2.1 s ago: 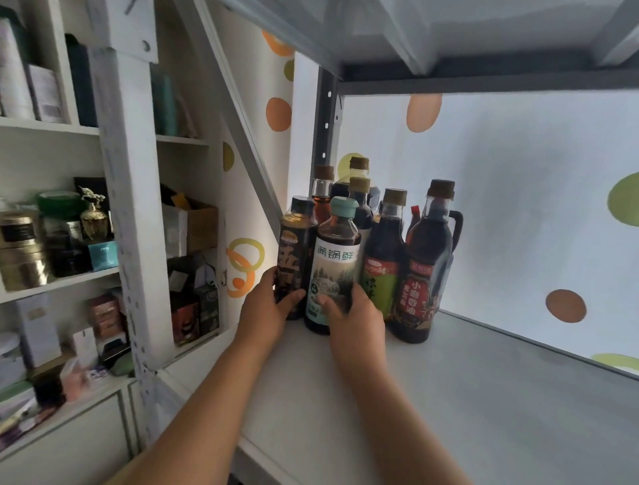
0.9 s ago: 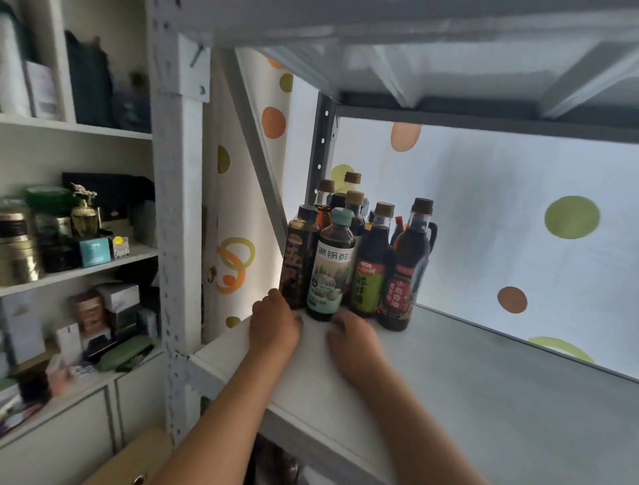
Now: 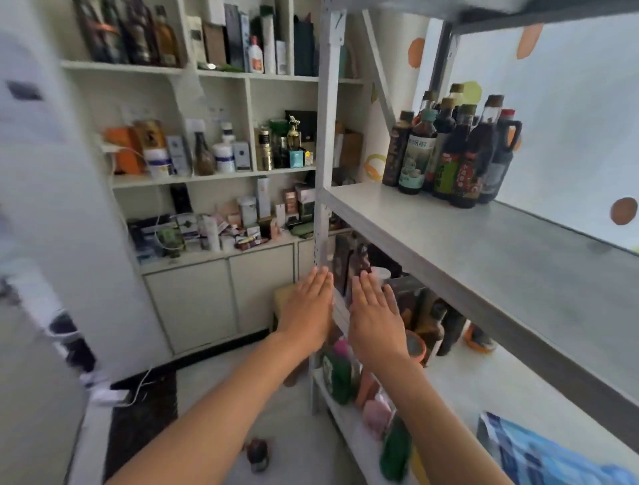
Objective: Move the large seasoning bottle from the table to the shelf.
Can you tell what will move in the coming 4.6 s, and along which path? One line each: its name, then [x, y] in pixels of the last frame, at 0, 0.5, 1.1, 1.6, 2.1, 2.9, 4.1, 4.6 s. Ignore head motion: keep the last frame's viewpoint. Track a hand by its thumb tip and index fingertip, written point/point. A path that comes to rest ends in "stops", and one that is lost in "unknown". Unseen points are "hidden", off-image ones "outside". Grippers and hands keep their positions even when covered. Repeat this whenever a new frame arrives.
left hand: [330, 296]/[328, 267] [26, 453]/[26, 389] unknown
right hand: [358, 305]/[358, 268] [86, 438]/[82, 385] unknown

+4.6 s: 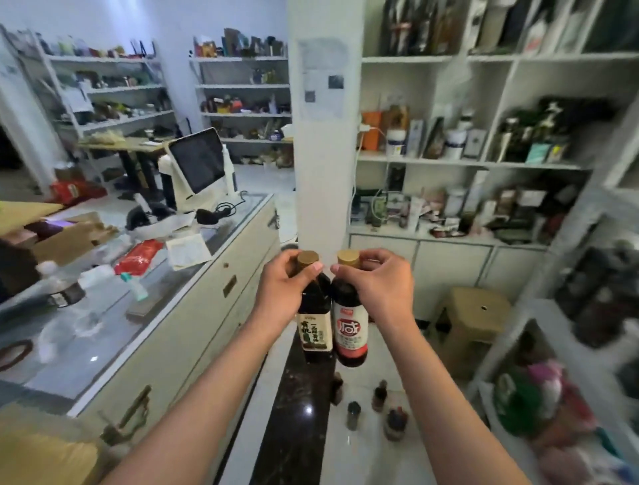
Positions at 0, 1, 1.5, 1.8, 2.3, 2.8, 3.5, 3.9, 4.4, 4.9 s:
square soy sauce bottle with cream label: [315, 308] outside outside outside outside outside outside outside outside outside
soy sauce bottle with grey and red label: [349, 311] outside outside outside outside outside outside outside outside outside
left hand: [320, 263]/[315, 255] outside outside outside outside outside outside outside outside outside
right hand: [328, 264]/[354, 259] outside outside outside outside outside outside outside outside outside

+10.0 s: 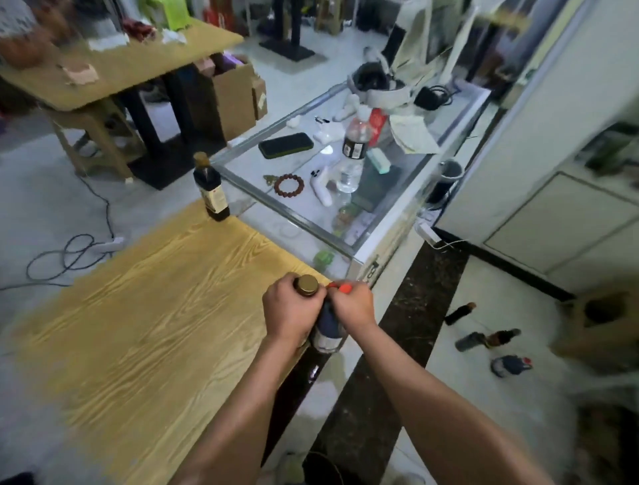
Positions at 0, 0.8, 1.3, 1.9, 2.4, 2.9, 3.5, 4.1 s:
tall dark vinegar bottle with gold cap: [305, 308] outside outside outside outside outside outside outside
vinegar jug with red cap and handle: [330, 320] outside outside outside outside outside outside outside
left hand: [321, 283]/[307, 287] outside outside unknown
right hand: [330, 294]/[329, 300] outside outside unknown

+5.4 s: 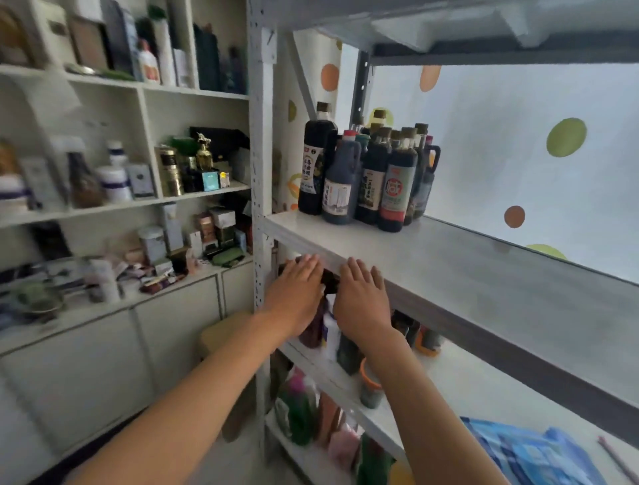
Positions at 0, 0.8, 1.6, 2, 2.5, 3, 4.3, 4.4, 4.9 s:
right hand: [339, 286]/[341, 256] outside unknown

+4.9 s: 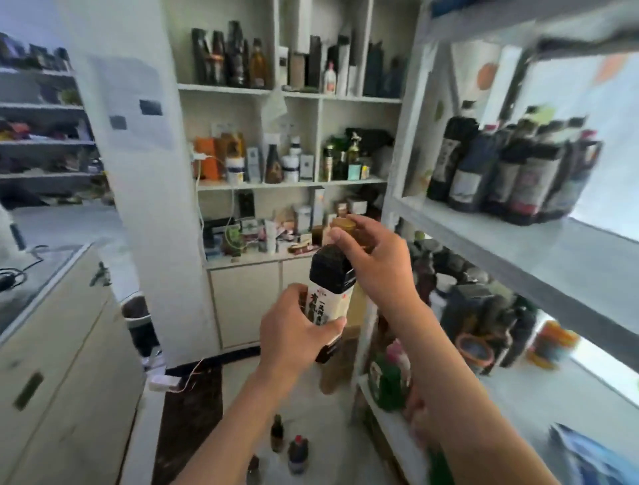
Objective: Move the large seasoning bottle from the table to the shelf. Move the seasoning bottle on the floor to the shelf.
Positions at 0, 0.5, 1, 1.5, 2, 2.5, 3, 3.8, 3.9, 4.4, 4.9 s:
square soy sauce bottle with cream label: [329, 290] [472, 167] [506, 173] [503, 169] [502, 171] [502, 171] [502, 171] hidden hidden hidden hidden
left hand: [348, 320]/[317, 294] [488, 194]/[462, 174] [519, 191]/[493, 180] [513, 191]/[483, 182] [489, 217]/[475, 208] [450, 255]/[464, 235] [360, 314]/[365, 294] [261, 351]/[260, 333] [258, 355]/[256, 338] [270, 390]/[264, 380] [260, 443]/[256, 434]
right hand: [332, 228]/[342, 222] [510, 219]/[504, 221] [522, 233]/[517, 236] [521, 232]/[519, 235] [520, 231]/[519, 233] [502, 250]/[508, 253] [389, 311]/[395, 285] [277, 341]/[273, 329] [273, 343]/[269, 332] [280, 379]/[278, 372] [290, 434]/[291, 425]

